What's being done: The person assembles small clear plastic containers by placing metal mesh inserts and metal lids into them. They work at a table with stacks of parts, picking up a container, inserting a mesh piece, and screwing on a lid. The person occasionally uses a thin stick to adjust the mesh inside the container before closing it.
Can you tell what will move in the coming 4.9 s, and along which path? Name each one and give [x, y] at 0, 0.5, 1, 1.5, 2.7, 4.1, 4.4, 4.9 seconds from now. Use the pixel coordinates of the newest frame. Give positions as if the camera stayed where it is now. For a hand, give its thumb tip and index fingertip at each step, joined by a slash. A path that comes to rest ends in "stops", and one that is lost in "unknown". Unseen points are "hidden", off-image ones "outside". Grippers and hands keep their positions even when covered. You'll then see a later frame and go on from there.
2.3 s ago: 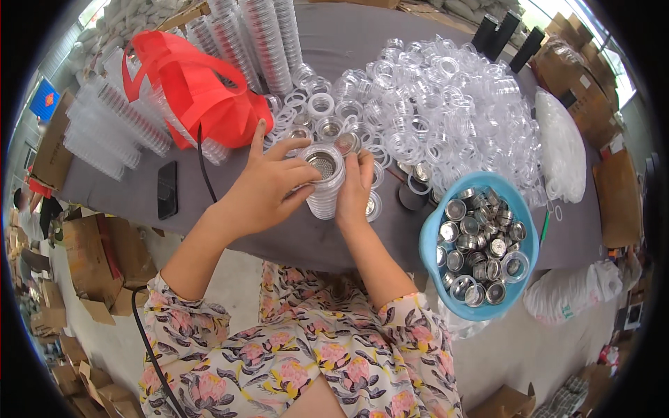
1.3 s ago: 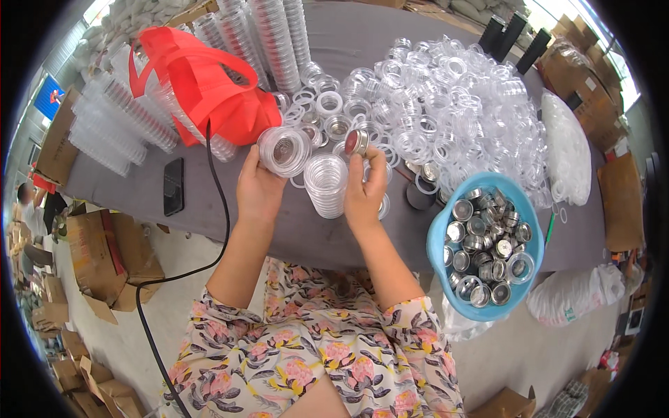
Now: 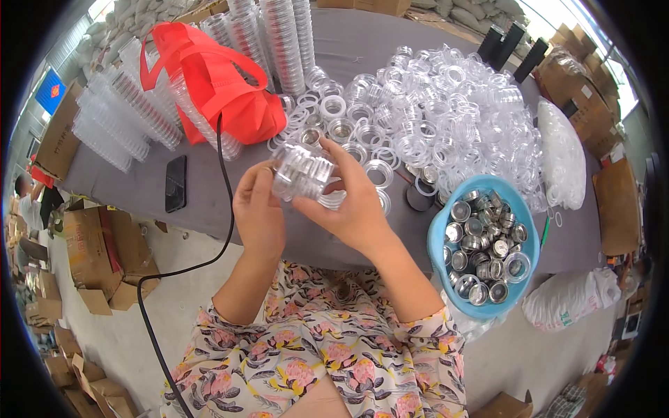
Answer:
stack of clear plastic containers: [332, 200] [332, 200] [332, 200] [327, 179] [337, 178] [341, 191] stops
clear container with mesh insert: [284, 172] [272, 201] stops
metal mesh insert: hidden hidden hidden hidden hidden hidden [451, 239] [339, 156]
left hand: [256, 173]/[267, 162] [277, 208]/[275, 202] [296, 217]/[293, 203] [431, 245]/[432, 244] [320, 186]/[326, 178] [443, 263]/[451, 257] [431, 262]/[431, 260] [328, 178]/[338, 166]
right hand: [297, 204]/[322, 142] [324, 177]/[354, 135] [316, 197]/[354, 148] [309, 211]/[339, 168] [310, 198]/[342, 160] [351, 272]/[351, 269] [358, 275]/[358, 274] [343, 241]/[348, 226]

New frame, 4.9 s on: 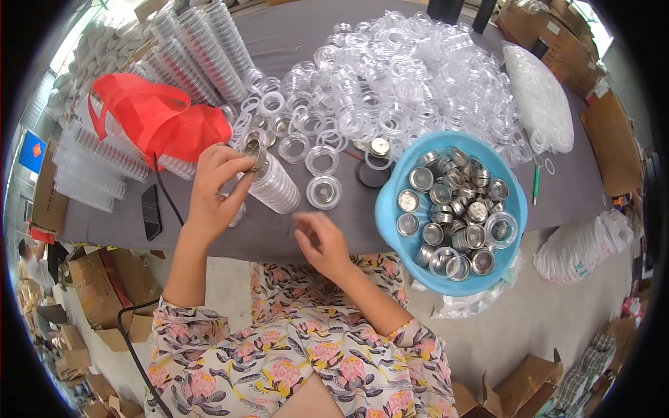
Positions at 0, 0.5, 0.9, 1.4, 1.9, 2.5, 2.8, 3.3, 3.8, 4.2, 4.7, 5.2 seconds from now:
stack of clear plastic containers: [274, 185] [274, 185] [274, 185] [266, 187] [245, 194] [245, 194] [266, 189] [269, 188] [266, 190] [266, 190] [266, 190] [274, 188]
short stack of clear plastic containers: hidden [261, 170] [286, 151] [301, 145] [291, 152] [264, 177] [269, 174] [227, 173] [212, 193] [226, 215] [258, 185] hidden
metal mesh insert: [254, 155] [229, 173] [259, 171] [267, 174] hidden hidden hidden hidden hidden hidden hidden hidden
clear container with mesh insert: hidden hidden hidden [253, 173] [211, 174] [206, 209] [204, 206] [204, 206] [204, 206] hidden hidden hidden
left hand: [251, 178]/[254, 165] [229, 191]/[226, 183] [257, 188]/[261, 178] [267, 195]/[270, 185] [213, 190]/[217, 180] [236, 211]/[234, 190] [261, 203]/[267, 184] [214, 185]/[216, 175] [193, 199]/[199, 188] [195, 218]/[207, 202] [220, 214]/[217, 203] [263, 220]/[262, 198]
right hand: [296, 236]/[298, 219] [252, 183]/[264, 155] [292, 148]/[294, 149] [304, 151]/[306, 155] [297, 160]/[299, 161] [258, 197]/[274, 154] [266, 205]/[290, 153] [264, 207]/[286, 167] [267, 225]/[288, 191] [222, 239]/[235, 184] [247, 208]/[270, 164] [270, 204]/[293, 169]

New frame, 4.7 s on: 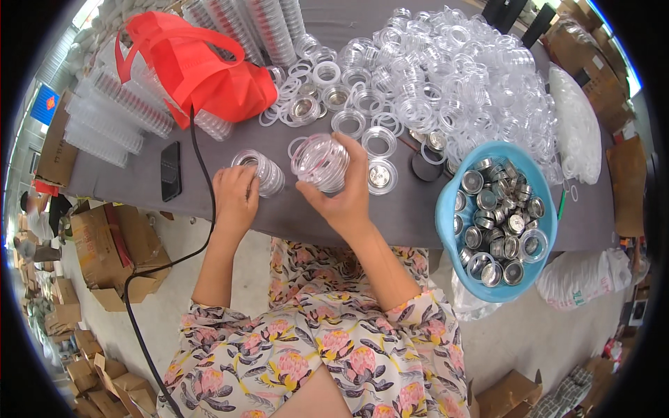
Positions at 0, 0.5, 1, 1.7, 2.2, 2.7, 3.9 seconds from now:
stack of clear plastic containers: [329, 180] [325, 163] [313, 164] [327, 165] [321, 164] [321, 165] [330, 166]
clear container with mesh insert: hidden hidden hidden [322, 152] [287, 138] [249, 165] [253, 166]
left hand: [257, 182]/[255, 170] [318, 198]/[324, 173] [453, 239]/[457, 236] [317, 173]/[324, 159] [279, 151]/[283, 144] [254, 181]/[253, 168] [308, 165]/[322, 153]
right hand: [299, 182]/[338, 138] [320, 180]/[354, 147] [338, 247]/[338, 229] [319, 186]/[346, 145] [309, 183]/[335, 142] [308, 184]/[347, 143] [328, 209]/[334, 190]

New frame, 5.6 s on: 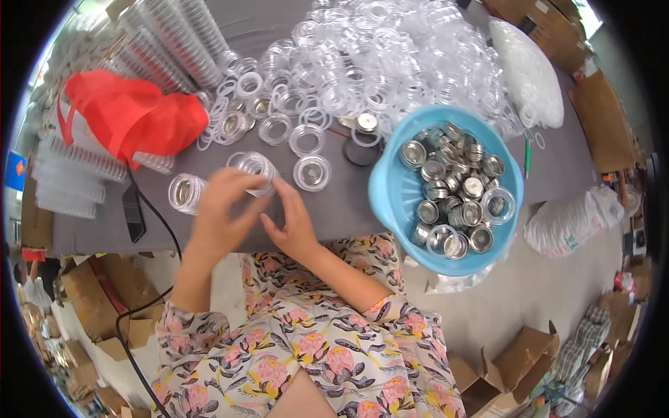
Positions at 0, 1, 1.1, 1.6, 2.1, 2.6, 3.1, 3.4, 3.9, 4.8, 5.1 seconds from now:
clear container with mesh insert: hidden hidden hidden [251, 170] [253, 171] [170, 168] [177, 190] stops
left hand: [261, 204]/[263, 181] [323, 180]/[329, 163] [285, 169]/[287, 154] [259, 192]/[257, 172] [254, 192]/[256, 178] [172, 188]/[169, 178] [236, 198]/[231, 183] [419, 217]/[431, 208] [429, 199]/[432, 192] [245, 192]/[252, 180] [253, 199]/[256, 182]
right hand: [263, 220]/[278, 181] [282, 228]/[280, 204] [280, 226]/[278, 202] [269, 203]/[279, 170] [253, 197]/[272, 156] [252, 195]/[271, 155] [261, 208]/[278, 168] [266, 205]/[279, 169] [273, 211]/[281, 174] [267, 206]/[275, 173] [266, 207]/[274, 171]

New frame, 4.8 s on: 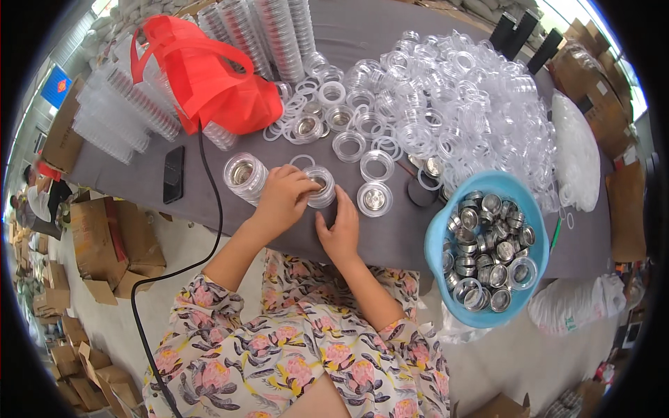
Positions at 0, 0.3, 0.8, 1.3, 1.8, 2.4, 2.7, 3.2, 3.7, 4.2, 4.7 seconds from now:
stack of clear plastic containers: [319, 187] [318, 187] [313, 191] [317, 191] [309, 183] [310, 191] [311, 190] [314, 189] [311, 193] [320, 207] [320, 206]
clear container with mesh insert: [317, 184] [317, 183] [302, 175] [239, 162] [239, 165] [239, 165] [239, 165] [239, 165] [239, 165] [239, 165] hidden
clear container with mesh insert: hidden hidden hidden hidden hidden hidden hidden [314, 187] [311, 191] [292, 175] [236, 166]
left hand: [306, 195]/[316, 187] [310, 204]/[318, 189] [296, 189]/[299, 178] [240, 180]/[244, 164] [342, 232]/[359, 215] [451, 249]/[454, 246] [347, 181]/[352, 170] [313, 204]/[316, 188] [314, 208]/[315, 197] [293, 202]/[289, 186] [249, 178]/[242, 161]
right hand: [319, 215]/[338, 186] [317, 215]/[337, 185] [300, 207]/[333, 169] [306, 207]/[332, 173] [319, 203]/[348, 180] [304, 216]/[330, 181] [314, 216]/[330, 185] [321, 216]/[335, 183] [310, 216]/[334, 182] stops

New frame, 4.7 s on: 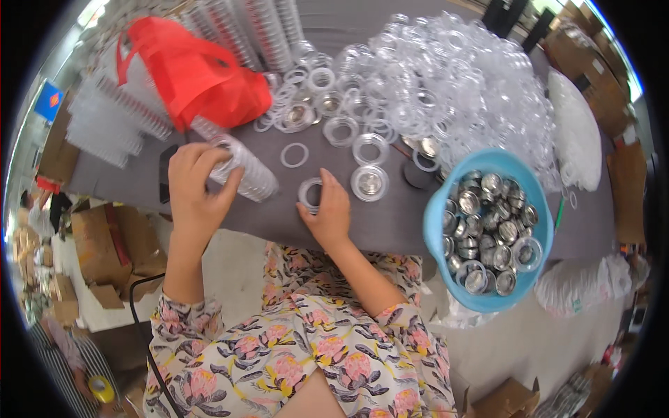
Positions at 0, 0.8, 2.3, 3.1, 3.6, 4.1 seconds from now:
clear container with mesh insert: hidden hidden [279, 176] [211, 152] stops
left hand: [235, 171]/[226, 154] [449, 233]/[450, 228] [275, 206]/[274, 188] [209, 169]/[205, 152] [363, 209]/[380, 187] [357, 201]/[371, 181]
right hand: [300, 203]/[321, 169] [292, 210]/[313, 171] [339, 195]/[345, 173] [323, 198]/[324, 183] [332, 250]/[332, 242] [324, 242]/[325, 238]

